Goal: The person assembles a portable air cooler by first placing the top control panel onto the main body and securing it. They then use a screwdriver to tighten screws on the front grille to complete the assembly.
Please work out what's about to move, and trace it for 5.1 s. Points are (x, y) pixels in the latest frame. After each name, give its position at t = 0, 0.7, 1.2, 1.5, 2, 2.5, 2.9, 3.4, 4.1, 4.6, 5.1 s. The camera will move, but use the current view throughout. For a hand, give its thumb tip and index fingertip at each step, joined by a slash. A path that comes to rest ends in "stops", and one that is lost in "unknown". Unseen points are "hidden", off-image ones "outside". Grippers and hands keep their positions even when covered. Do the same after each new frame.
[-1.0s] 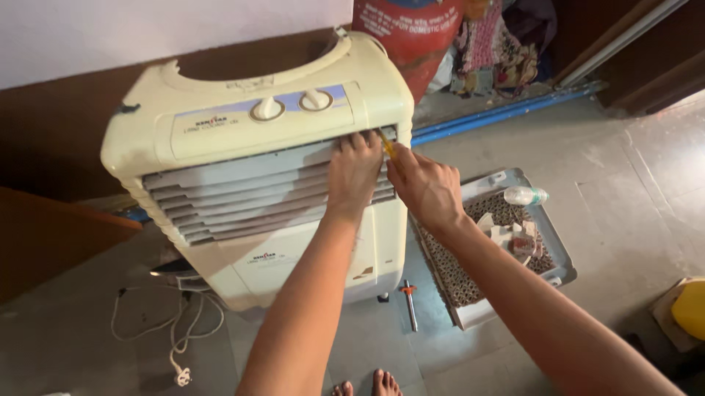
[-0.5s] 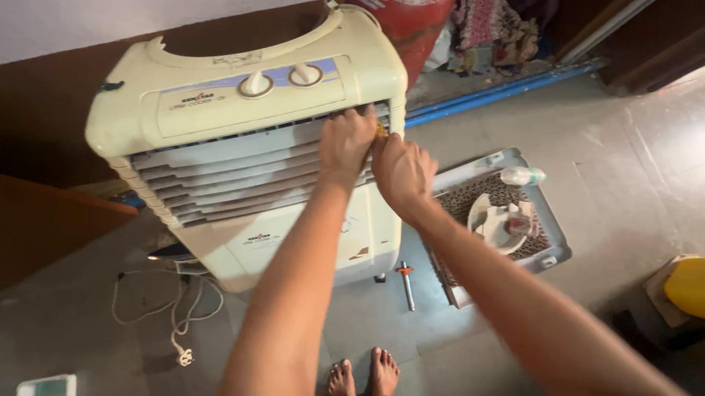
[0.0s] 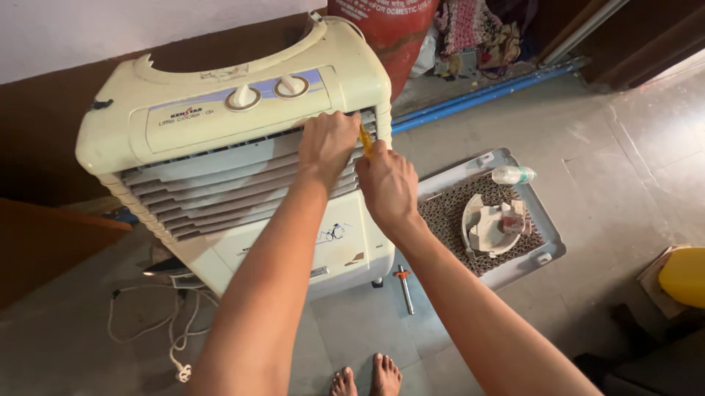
yellow-handled screwdriver: (366, 141) (367, 132) (367, 133) (366, 134) (363, 136) (366, 127) (364, 128) (369, 172) (370, 156) (369, 155) (370, 165)
left hand: (356, 119)/(349, 127) (371, 120)/(360, 127) (367, 125)/(364, 134) (370, 123)/(367, 134) (372, 124)/(369, 139) (376, 123)/(378, 130) (375, 115)/(370, 124) (333, 165)/(336, 154) (331, 155)/(339, 143) (351, 171)/(354, 158) (356, 159)/(367, 148)
right hand: (365, 156)/(374, 159) (362, 141)/(373, 142) (368, 138)/(369, 154) (362, 134)/(373, 139) (358, 141)/(369, 147) (364, 143)/(374, 144) (361, 141)/(376, 134) (366, 182)/(381, 175) (365, 166)/(376, 163) (378, 159)/(367, 169) (367, 168)/(378, 165)

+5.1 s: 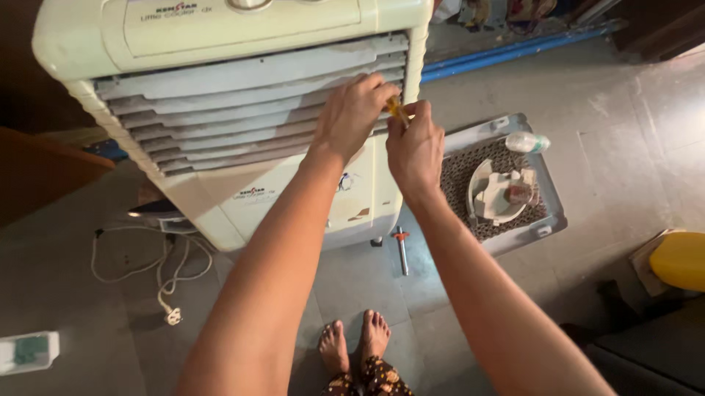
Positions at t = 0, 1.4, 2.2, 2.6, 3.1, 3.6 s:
yellow-handled screwdriver: (397, 110) (391, 110) (394, 130) (393, 120) (287, 118) (206, 128)
left hand: (381, 102)/(394, 90) (401, 120)/(404, 126) (402, 118)/(398, 124) (402, 119)/(403, 127) (298, 117)/(313, 139) (206, 130)/(210, 147)
right hand: (392, 114)/(405, 112) (391, 123)/(398, 140) (381, 136)/(398, 129) (392, 125)/(386, 139) (297, 157)/(300, 127) (214, 159)/(209, 139)

